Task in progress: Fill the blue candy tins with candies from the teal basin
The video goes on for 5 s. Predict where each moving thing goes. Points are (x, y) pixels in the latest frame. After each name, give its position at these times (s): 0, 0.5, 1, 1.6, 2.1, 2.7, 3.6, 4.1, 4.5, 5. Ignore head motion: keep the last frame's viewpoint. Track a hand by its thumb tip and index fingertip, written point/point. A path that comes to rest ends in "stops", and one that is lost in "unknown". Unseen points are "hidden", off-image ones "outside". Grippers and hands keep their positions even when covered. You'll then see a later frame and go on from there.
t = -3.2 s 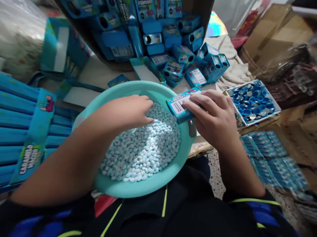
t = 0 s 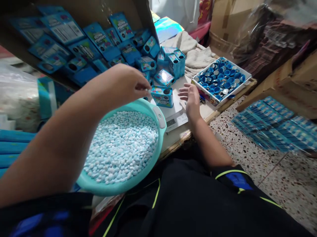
blue candy tin: (162, 96) (162, 96) (162, 96) (162, 96) (104, 108) outside hidden hidden hidden hidden
left hand: (150, 94)/(149, 94) (165, 94)/(172, 75) (141, 127)/(142, 124) (140, 129)/(142, 128) (116, 132)/(14, 93) outside unknown
right hand: (190, 87)/(183, 87) (187, 85)/(183, 87) (183, 89)/(182, 88) (179, 94)/(178, 86) (104, 125)/(57, 75) (126, 89)/(124, 52) (160, 79)/(158, 70) (164, 79)/(163, 77) (168, 88)/(162, 85) (174, 64)/(170, 58)

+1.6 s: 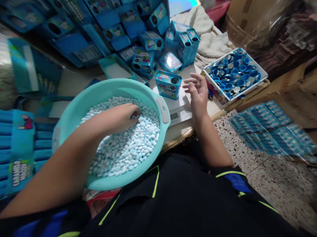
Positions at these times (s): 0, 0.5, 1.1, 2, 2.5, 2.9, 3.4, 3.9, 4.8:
blue candy tin: (168, 85) (95, 91) outside hidden hidden hidden hidden hidden hidden
blue candy tin: (185, 48) (185, 48) (185, 48) (185, 48) (185, 48) (185, 48) (182, 56) (179, 55) (187, 58)

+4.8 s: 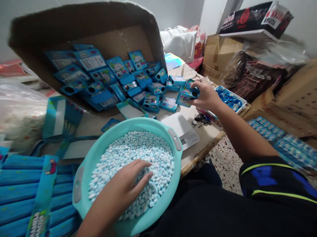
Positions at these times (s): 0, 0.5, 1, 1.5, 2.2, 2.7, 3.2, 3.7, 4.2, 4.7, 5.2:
blue candy tin: (187, 97) (179, 118) (178, 116) (178, 116) (178, 116) (179, 111) (117, 147) (134, 150) (141, 154) (123, 148) (128, 148)
blue candy tin: (191, 86) (182, 106) (191, 105) stops
handful of blue and white candies: hidden hidden hidden hidden hidden hidden (151, 181) (135, 132) (142, 142) (126, 143) (131, 141)
left hand: (151, 172)/(152, 168) (151, 174)/(152, 167) (153, 176)/(151, 167) (154, 171)/(150, 166) (145, 161)/(147, 156) (185, 117)/(182, 107) (128, 145)/(108, 133) (142, 160)/(138, 144) (146, 164)/(144, 147) (132, 149)/(125, 138) (136, 151)/(130, 140)
right hand: (188, 102)/(188, 91) (183, 123)/(178, 111) (194, 111)/(185, 104) (197, 115)/(186, 104) (148, 193)/(145, 165) (142, 207)/(145, 171) (150, 188)/(154, 186) (122, 123)/(125, 128) (129, 124)/(135, 131) (129, 141)/(136, 140) (132, 143)/(134, 145)

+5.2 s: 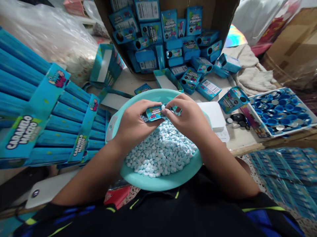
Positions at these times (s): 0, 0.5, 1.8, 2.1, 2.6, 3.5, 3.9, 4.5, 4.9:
blue candy tin: (158, 113) (158, 112) (226, 84) (218, 104) (217, 102) (217, 102) (225, 98) (230, 96) (221, 103)
left hand: (166, 119)/(164, 105) (165, 119)/(163, 105) (168, 129)/(167, 112) (167, 135)/(167, 123) (168, 130)/(165, 129) (168, 127)/(165, 128) (166, 129)/(166, 128) (165, 137)/(167, 130) (165, 133)/(162, 129)
right hand: (163, 110)/(165, 112) (168, 111)/(167, 104) (222, 94)/(236, 70) (223, 109)/(235, 93) (255, 122)/(253, 117) (234, 122)/(252, 109) (226, 111)/(233, 95) (224, 112)/(237, 94) (219, 113)/(227, 99)

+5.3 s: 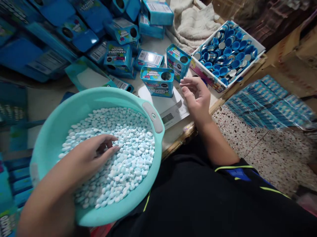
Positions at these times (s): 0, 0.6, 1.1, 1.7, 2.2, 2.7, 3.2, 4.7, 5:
blue candy tin: (158, 82) (158, 82) (157, 82) (139, 87) (157, 83) (156, 83) (156, 83) (162, 77) (157, 83)
left hand: (119, 146)/(116, 143) (116, 144)/(114, 142) (118, 149)/(117, 146) (120, 150)/(120, 144) (120, 146)/(115, 148) (119, 144)/(114, 148) (113, 143)/(111, 137) (165, 79)/(162, 76) (109, 89)/(99, 73)
right hand: (184, 90)/(181, 80) (184, 89)/(180, 86) (154, 97)/(155, 72) (148, 101)/(141, 78) (167, 92)/(166, 63) (173, 91)/(167, 65) (166, 93)/(163, 68) (161, 96)/(170, 58) (160, 100)/(165, 64)

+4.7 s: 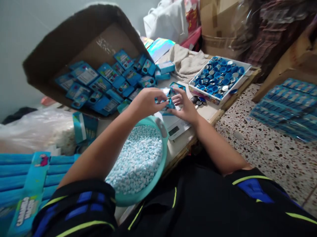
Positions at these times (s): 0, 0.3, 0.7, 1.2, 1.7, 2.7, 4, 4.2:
blue candy tin: (166, 101) (164, 105) (165, 106) (165, 106) (165, 106) (166, 107) (163, 110) (81, 143)
left hand: (167, 102)/(166, 101) (137, 112)/(133, 105) (142, 141)/(137, 136) (141, 142)/(138, 137) (142, 142)/(138, 136) (142, 145)/(143, 140) (136, 138)/(129, 126) (72, 181)/(63, 169)
right hand: (167, 113)/(171, 89) (167, 115)/(168, 93) (168, 117)/(167, 95) (168, 116)/(167, 96) (168, 116)/(169, 92) (168, 114)/(171, 91) (164, 117)/(163, 96) (89, 150)/(77, 124)

